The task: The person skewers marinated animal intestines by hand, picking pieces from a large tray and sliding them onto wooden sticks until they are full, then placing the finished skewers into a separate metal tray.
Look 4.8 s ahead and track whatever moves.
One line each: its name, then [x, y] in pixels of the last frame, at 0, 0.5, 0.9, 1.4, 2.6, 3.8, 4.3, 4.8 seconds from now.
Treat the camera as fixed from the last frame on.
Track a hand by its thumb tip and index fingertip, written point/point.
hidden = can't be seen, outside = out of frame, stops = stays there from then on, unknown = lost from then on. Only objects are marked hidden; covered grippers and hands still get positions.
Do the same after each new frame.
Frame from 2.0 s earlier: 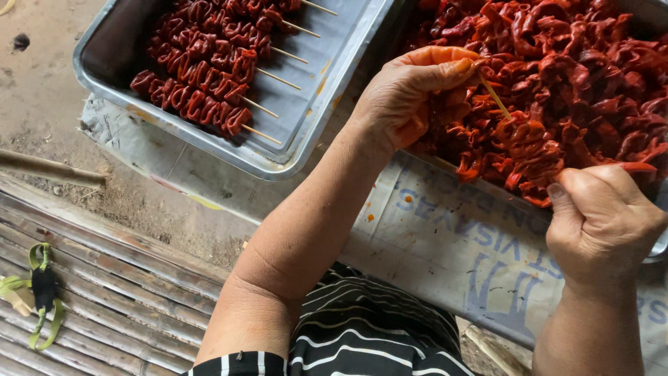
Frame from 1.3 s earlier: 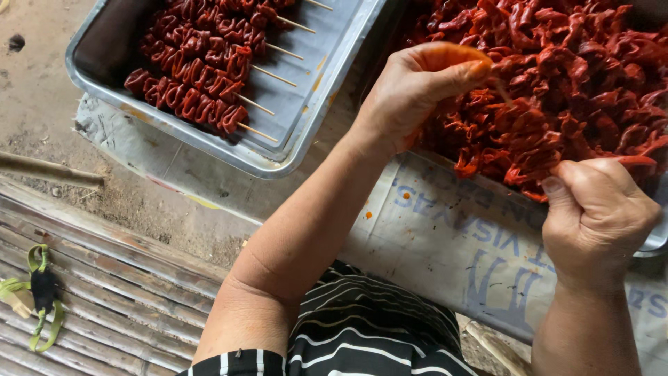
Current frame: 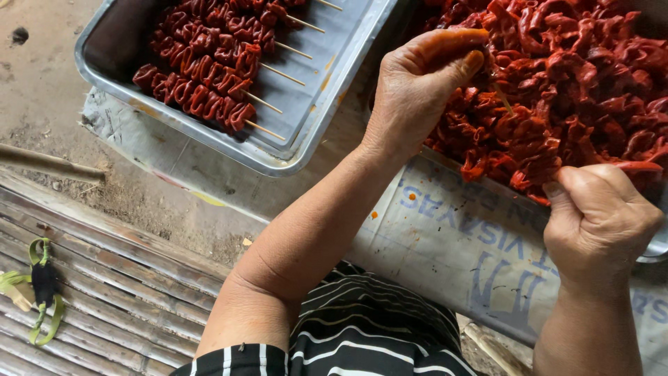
wooden skewer loaded with red intestines: [525, 136] [517, 133] [527, 130] [516, 136] [515, 128] [530, 116] [546, 116] [552, 117]
left hand: [480, 56]/[481, 39] [483, 71]/[494, 49] [479, 82]/[490, 54] [470, 52]/[471, 33] [486, 72]/[491, 50] [475, 50]/[476, 36] [510, 64]/[518, 56] [515, 87]/[531, 52]
right hand: [549, 177]/[558, 181] [546, 176]/[550, 177] [550, 178]/[562, 179] [554, 181]/[557, 178] [548, 177]/[554, 178] [564, 175]/[572, 175] [577, 171]/[583, 169] [574, 175]/[586, 176]

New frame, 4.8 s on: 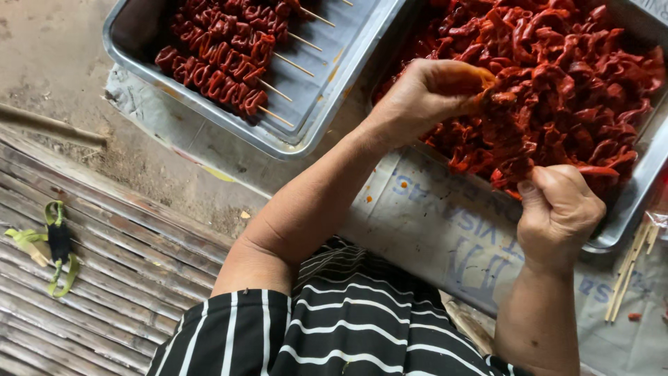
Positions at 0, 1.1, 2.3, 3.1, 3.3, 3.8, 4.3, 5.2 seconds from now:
left hand: [482, 101]/[498, 73] [469, 80]/[476, 65] [455, 64]/[460, 54] [461, 61]/[470, 39] [472, 79]/[486, 53] [465, 62]/[466, 49] [463, 68]/[463, 42] [467, 73]/[478, 63]
right hand: [522, 175]/[530, 177] [516, 179]/[519, 179] [510, 172]/[516, 179] [516, 174]/[520, 175] stops

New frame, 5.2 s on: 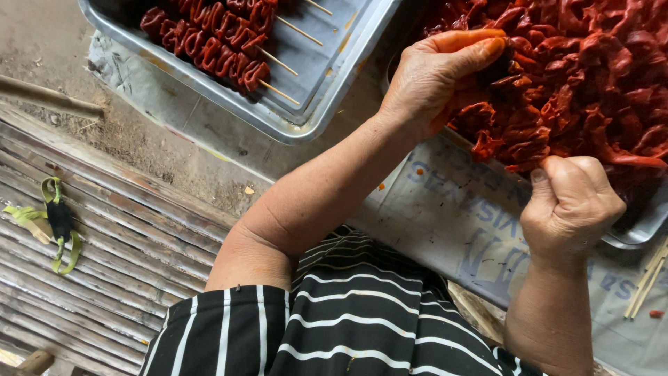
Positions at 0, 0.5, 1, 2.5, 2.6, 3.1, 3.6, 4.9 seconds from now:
wooden skewer loaded with red intestines: [519, 107] [522, 101] [514, 97] outside outside outside outside hidden
left hand: [489, 46]/[501, 33] [521, 89]/[527, 58] [532, 130]/[539, 103] [295, 145]/[278, 109] [292, 141]/[274, 106] [294, 142]/[280, 108] [342, 147]/[337, 124] [467, 63]/[485, 4]
right hand: [537, 163]/[542, 169] [538, 165]/[543, 166] [547, 169]/[545, 163] outside outside outside outside outside

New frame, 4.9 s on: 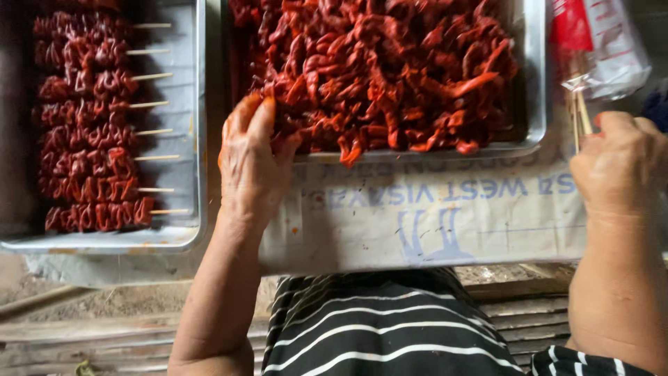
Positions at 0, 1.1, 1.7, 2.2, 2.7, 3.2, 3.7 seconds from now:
left hand: [292, 138]/[267, 98] [292, 33]/[278, 24] unknown
right hand: [597, 146]/[596, 143] [546, 195]/[540, 192] [543, 201]/[535, 193] [546, 196]/[539, 185] [545, 194]/[539, 183] [540, 197]/[534, 186] [540, 191]/[535, 182]

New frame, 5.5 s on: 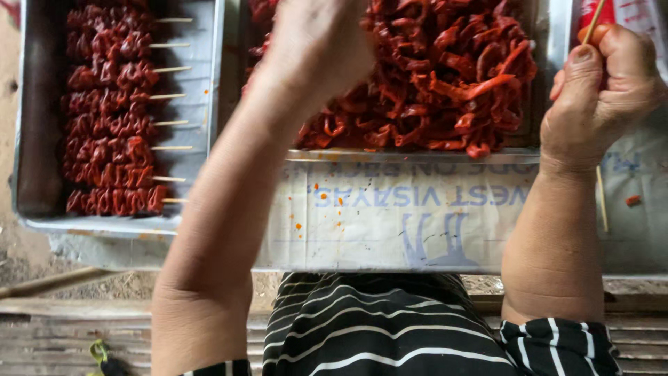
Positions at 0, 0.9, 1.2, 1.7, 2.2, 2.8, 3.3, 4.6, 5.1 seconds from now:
thin wooden skewer stick: [594, 21] [607, 25] [598, 14] [461, 5] [404, 80] [410, 85] [407, 74] [400, 93] [407, 88]
red marinated intestine strip: hidden [446, 71] [409, 71] [355, 72] [351, 74] [367, 86] [376, 71] [371, 78] [368, 71]
right hand: [586, 44]/[572, 49] [603, 40]/[589, 50] [591, 42]/[580, 49] [496, 72]/[487, 73] [441, 111]/[437, 110] [441, 113]/[441, 113] [433, 106]/[433, 106] [431, 114]/[428, 113] [432, 114]/[434, 112]

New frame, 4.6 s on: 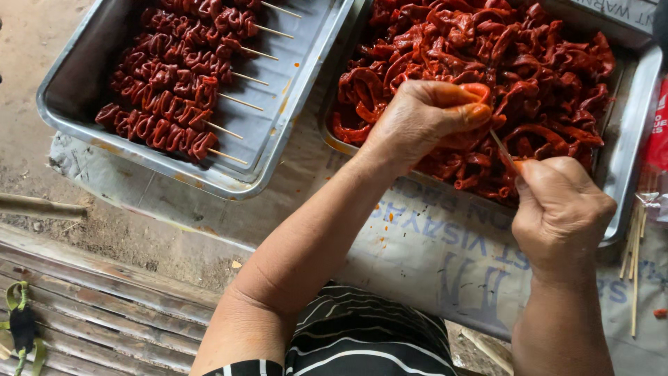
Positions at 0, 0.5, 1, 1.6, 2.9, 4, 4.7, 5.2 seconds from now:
left hand: [482, 107]/[488, 96] [474, 95]/[478, 80] [473, 94]/[472, 78] [485, 103]/[485, 78] [471, 103]/[476, 96] [461, 90]/[472, 75] [475, 92]/[478, 87] [465, 87]/[480, 83]
right hand: [522, 170]/[522, 168] [525, 170]/[530, 169] [520, 169]/[524, 172] [517, 168]/[517, 167] [518, 169]/[519, 171] [520, 172]/[522, 171] [521, 176]/[517, 167] [523, 169]/[511, 157]

